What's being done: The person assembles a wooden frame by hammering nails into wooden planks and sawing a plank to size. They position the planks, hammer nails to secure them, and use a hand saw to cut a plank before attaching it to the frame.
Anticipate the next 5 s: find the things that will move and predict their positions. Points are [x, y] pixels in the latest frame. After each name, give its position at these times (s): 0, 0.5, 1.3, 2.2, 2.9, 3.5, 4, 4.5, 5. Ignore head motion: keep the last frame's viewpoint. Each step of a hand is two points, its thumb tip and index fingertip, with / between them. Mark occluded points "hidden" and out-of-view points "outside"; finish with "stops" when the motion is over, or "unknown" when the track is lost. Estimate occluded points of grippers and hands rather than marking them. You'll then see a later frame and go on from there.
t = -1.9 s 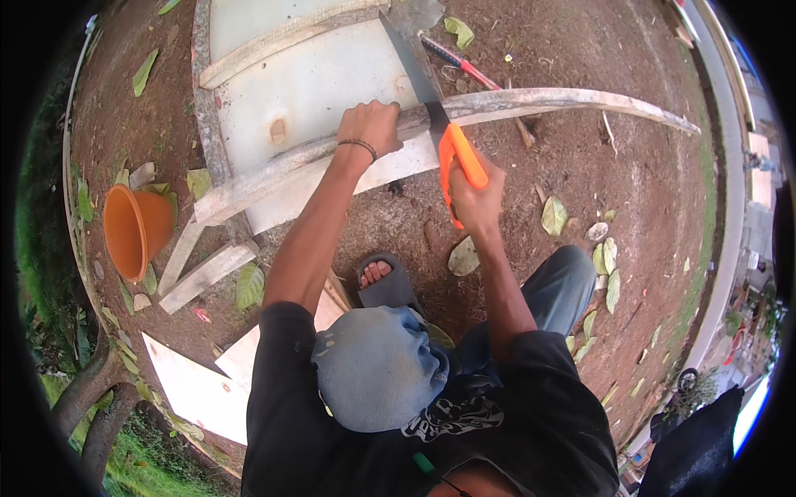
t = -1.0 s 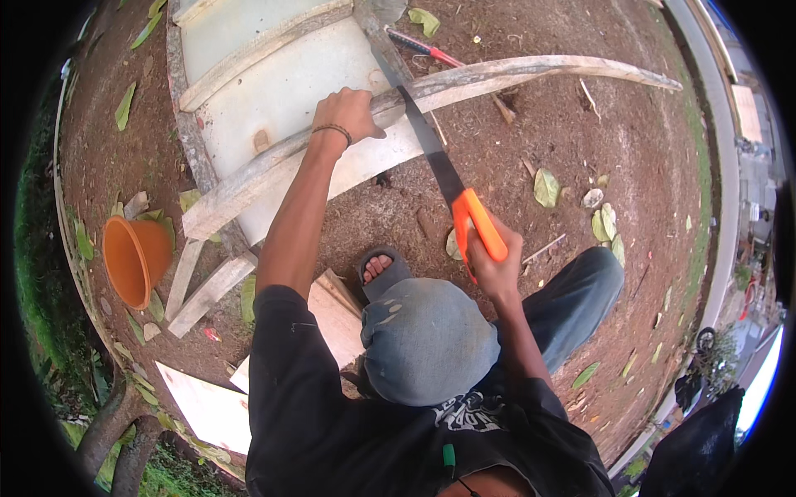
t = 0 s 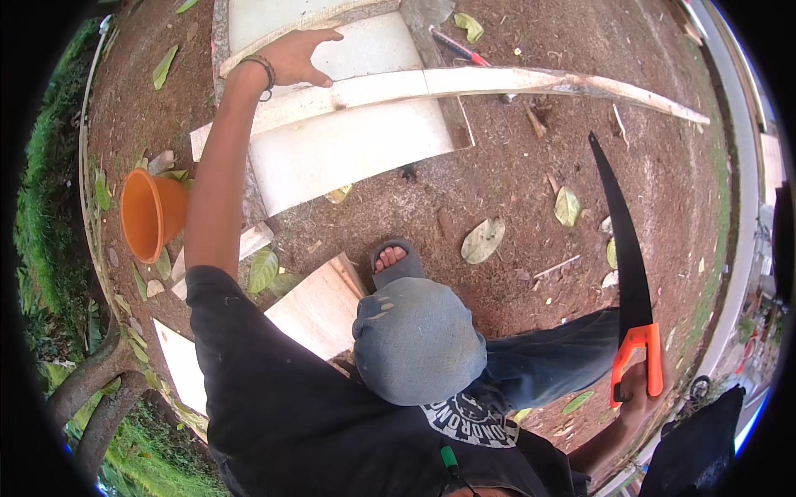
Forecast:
hand saw with orange handle: [633, 286] [598, 202] [461, 111] [481, 116] [527, 114] [474, 124] [474, 132] [458, 142] [457, 172]
long wooden plank: [460, 82] [467, 79] [504, 78] [443, 83] [464, 114] [484, 108] [485, 83] [478, 91] [474, 87]
left hand: [323, 88]/[336, 34] [356, 116]/[341, 86] [318, 142]/[332, 103] [359, 139]/[359, 78] [370, 149]/[371, 132] [384, 146]/[374, 126] [389, 107]/[378, 116] [409, 125]/[395, 90] [378, 119]/[381, 97]
right hand: [640, 366]/[653, 333] [604, 294]/[617, 262] [471, 176]/[464, 173] [510, 178]/[503, 172] [555, 179]/[542, 178] [492, 197]/[492, 212] [482, 211]/[478, 225] [466, 217]/[471, 229] [462, 247]/[470, 256]

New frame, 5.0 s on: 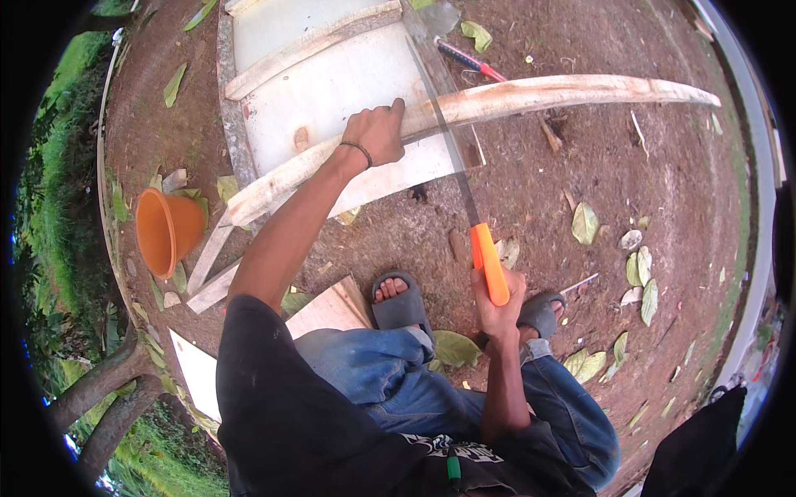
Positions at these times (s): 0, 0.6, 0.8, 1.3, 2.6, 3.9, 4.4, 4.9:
hand saw with orange handle: [468, 196] [456, 144] [484, 222] [481, 204] [475, 172] [448, 104] [450, 115] [458, 154]
long wooden plank: [485, 102] [485, 104] [478, 108] [475, 97] [464, 85] [478, 93] [476, 96] [472, 97]
left hand: [387, 140]/[390, 116] [388, 139]/[394, 121] [393, 144]/[397, 119] [394, 149]/[393, 122] [297, 133]/[279, 124] [224, 143]/[217, 167] [224, 149]/[220, 170] [217, 149]/[216, 178]
right hand: [472, 275]/[480, 284] [466, 217]/[472, 235] [494, 316]/[502, 327] [493, 301]/[501, 309] [505, 259]/[516, 277] [468, 172]/[476, 191] [466, 177]/[474, 196] [476, 234]/[484, 251]

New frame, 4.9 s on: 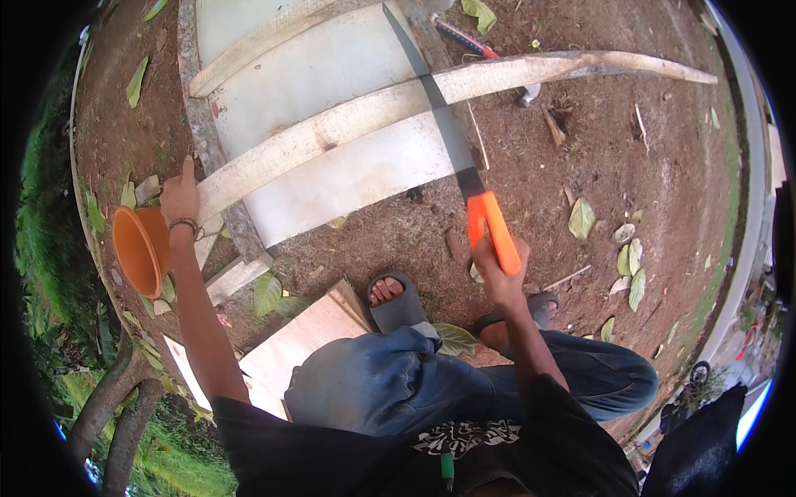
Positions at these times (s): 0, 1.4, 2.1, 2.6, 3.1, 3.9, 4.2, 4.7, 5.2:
hand saw with orange handle: [459, 155] [480, 235] [437, 134] [428, 174] [442, 204] [440, 208] [424, 141] [444, 212] [479, 216]
long wooden plank: [470, 81] [458, 93] [448, 95] [409, 103] [397, 92] [389, 83] [395, 78] [389, 79] [441, 74]
left hand: [185, 155]/[188, 185] [183, 163]/[191, 194] [176, 151]/[186, 179] [167, 170]/[181, 195] [159, 174]/[175, 197] [156, 166]/[170, 194] [163, 161]/[175, 190] [158, 160]/[170, 187] [172, 150]/[172, 166]
right hand: [477, 244]/[485, 262] [498, 324]/[507, 336] [454, 206]/[462, 212] [456, 252]/[464, 257] [476, 295]/[482, 294] [477, 308]/[472, 296] [440, 242]/[450, 236] [477, 306]/[485, 314] [501, 304]/[504, 312]

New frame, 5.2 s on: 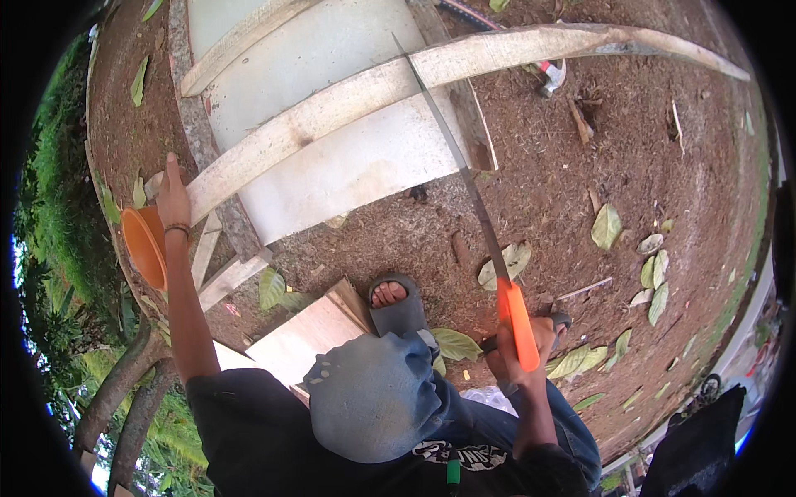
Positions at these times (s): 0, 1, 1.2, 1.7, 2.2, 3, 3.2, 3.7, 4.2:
hand saw with orange handle: [485, 226] [464, 127] [488, 209] [475, 140] [458, 84] [450, 93] [474, 174] [466, 201] [444, 171]
long wooden plank: [454, 60] [484, 60] [466, 60] [484, 58] [494, 52] [490, 50] [480, 54] [471, 46] [423, 42]
left hand: [171, 156]/[176, 168] [185, 147]/[185, 158] [177, 159]/[177, 165] [192, 161]/[188, 147] [192, 139]/[193, 154] [200, 156]/[198, 140] [205, 156]/[195, 148] [189, 165]/[188, 156] [189, 161]/[191, 161]
right hand: [500, 327]/[504, 336] [469, 216]/[478, 229] [493, 296]/[495, 299] [492, 231]/[502, 250] [468, 160]/[480, 184] [463, 171]/[469, 184] [479, 275]/[479, 282] [465, 278]/[481, 296] [455, 266]/[463, 272]

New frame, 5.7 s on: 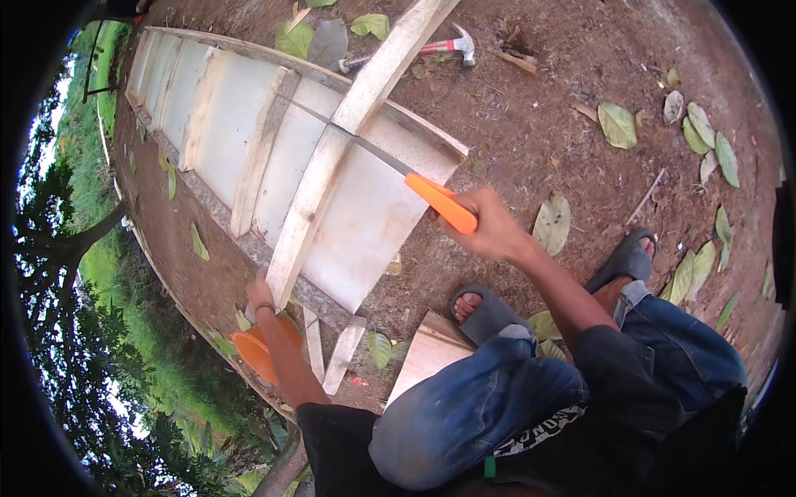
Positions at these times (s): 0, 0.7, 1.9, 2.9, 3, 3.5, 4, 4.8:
hand saw with orange handle: [392, 163] [391, 161] [404, 166] [518, 142] [553, 125] [589, 140] stops
long wooden plank: [371, 89] [373, 90] [396, 70] [432, 3] stops
short sawn wooden plank: hidden hidden hidden [334, 218] [342, 214] [353, 215] [372, 215] [390, 239]
left hand: [262, 269]/[259, 279] [261, 263]/[265, 277] [268, 253]/[270, 267] [270, 279]/[272, 276] [299, 288]/[285, 283] [353, 278]/[320, 267] [371, 250]/[346, 244] [390, 257]/[368, 252]
right hand: [447, 227]/[456, 224] [447, 235]/[458, 234] [457, 242]/[465, 237] [558, 266]/[573, 270] [575, 236]/[586, 244] [570, 194]/[576, 200] [578, 201]/[583, 212] [540, 193]/[557, 131]

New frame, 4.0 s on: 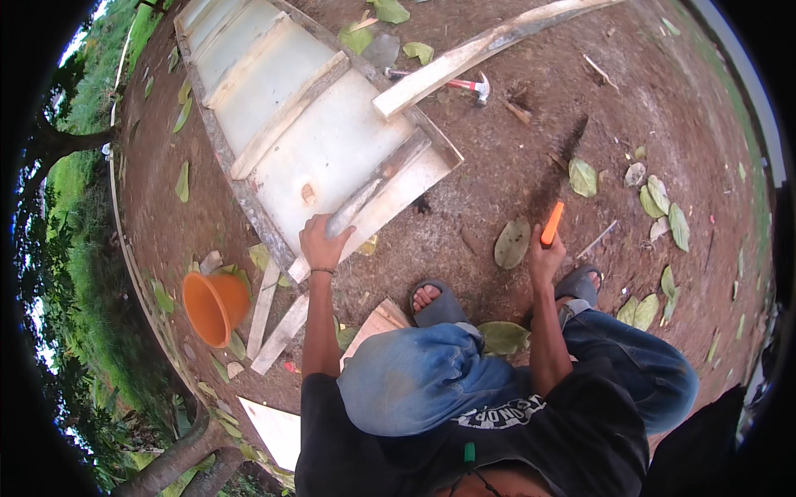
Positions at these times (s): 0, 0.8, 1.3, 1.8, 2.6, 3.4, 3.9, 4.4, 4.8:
short sawn wooden plank: [363, 199] [374, 220] [374, 221] [381, 218] [372, 213] [370, 222] [368, 222] [378, 212] [378, 217]
left hand: [352, 228]/[332, 217] [368, 238]/[351, 227] [374, 239]/[357, 225] [366, 244]/[348, 231] [437, 189]/[416, 166] [435, 184]/[415, 163] [438, 183]/[413, 161] [388, 237]/[366, 205] [384, 233]/[368, 208]
right hand: [538, 226]/[540, 238] [508, 211]/[532, 162] [448, 182]/[428, 162] [449, 136]/[458, 111] [429, 109]/[424, 129] [408, 147]/[441, 154] [416, 138]/[441, 149] [406, 149]/[444, 130] [421, 146]/[440, 130]

